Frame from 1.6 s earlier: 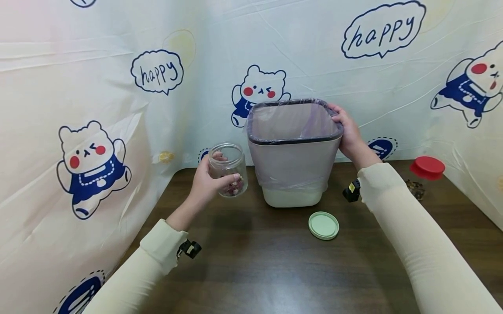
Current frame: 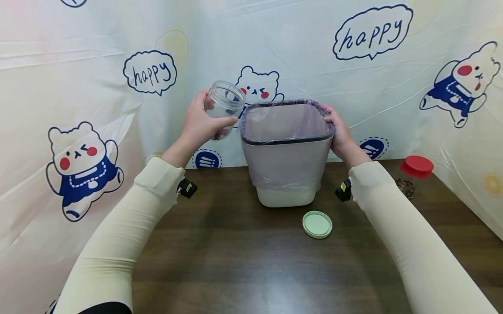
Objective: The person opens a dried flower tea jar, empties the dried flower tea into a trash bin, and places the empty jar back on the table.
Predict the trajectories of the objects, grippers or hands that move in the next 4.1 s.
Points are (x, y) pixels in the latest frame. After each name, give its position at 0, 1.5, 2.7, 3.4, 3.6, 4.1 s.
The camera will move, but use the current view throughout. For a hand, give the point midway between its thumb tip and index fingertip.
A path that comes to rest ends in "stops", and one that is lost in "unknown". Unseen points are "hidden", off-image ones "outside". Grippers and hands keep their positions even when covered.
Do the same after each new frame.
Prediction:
clear open tea jar: (222, 108) (240, 97) stops
left hand: (219, 103) (237, 96) (244, 102) stops

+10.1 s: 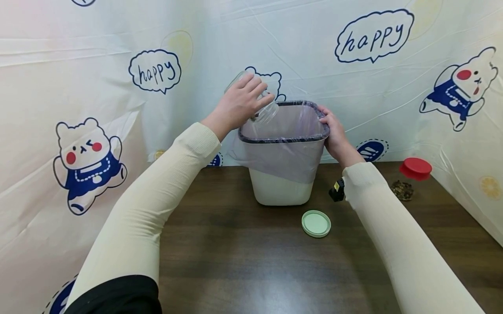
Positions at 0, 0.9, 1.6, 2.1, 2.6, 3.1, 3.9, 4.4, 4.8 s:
clear open tea jar: (252, 98) (257, 101) (260, 102) (263, 101) (266, 99) (268, 100) (267, 102) (267, 99) (267, 97)
left hand: (256, 100) (260, 100) (263, 102) (267, 100) (269, 101) (269, 103) (266, 104) (266, 103) (269, 100)

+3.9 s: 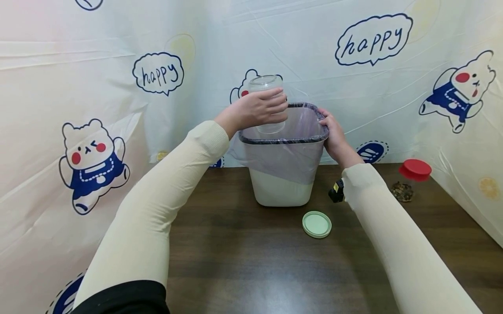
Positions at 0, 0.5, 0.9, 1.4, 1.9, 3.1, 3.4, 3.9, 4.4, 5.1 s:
clear open tea jar: (268, 104) (268, 101) (268, 98) (268, 97) (266, 94) (259, 86) (250, 81) (236, 77) (228, 81) (214, 98)
left hand: (268, 105) (268, 105) (270, 102) (271, 101) (270, 96) (252, 84) (242, 79) (230, 76) (223, 79) (210, 96)

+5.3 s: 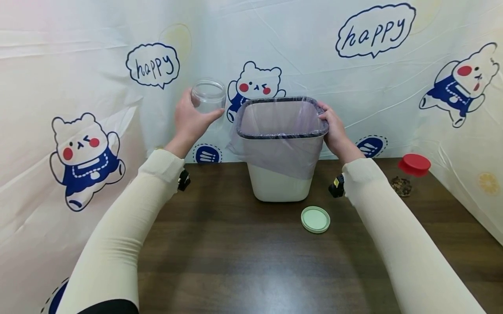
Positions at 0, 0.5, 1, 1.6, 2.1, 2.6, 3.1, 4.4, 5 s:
clear open tea jar: (208, 102) (204, 121) (206, 144) (215, 173) (207, 179) (193, 181) (188, 184) (182, 186) (182, 185)
left hand: (203, 98) (198, 117) (198, 138) (207, 166) (199, 173) (185, 177) (179, 179) (171, 181) (166, 172)

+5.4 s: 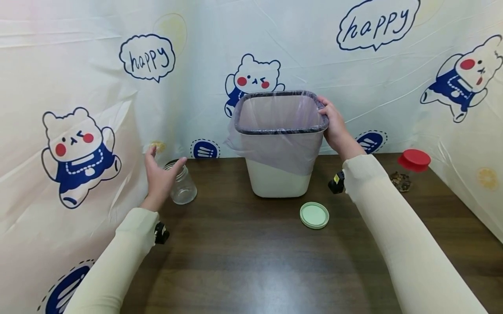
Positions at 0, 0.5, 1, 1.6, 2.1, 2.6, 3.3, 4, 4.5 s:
left hand: (161, 151) (182, 123) (218, 108) (228, 109) (231, 111) stops
right hand: (312, 103) (313, 103) (313, 103) (312, 103) (312, 103) (316, 103) (332, 100) (367, 100) (399, 105)

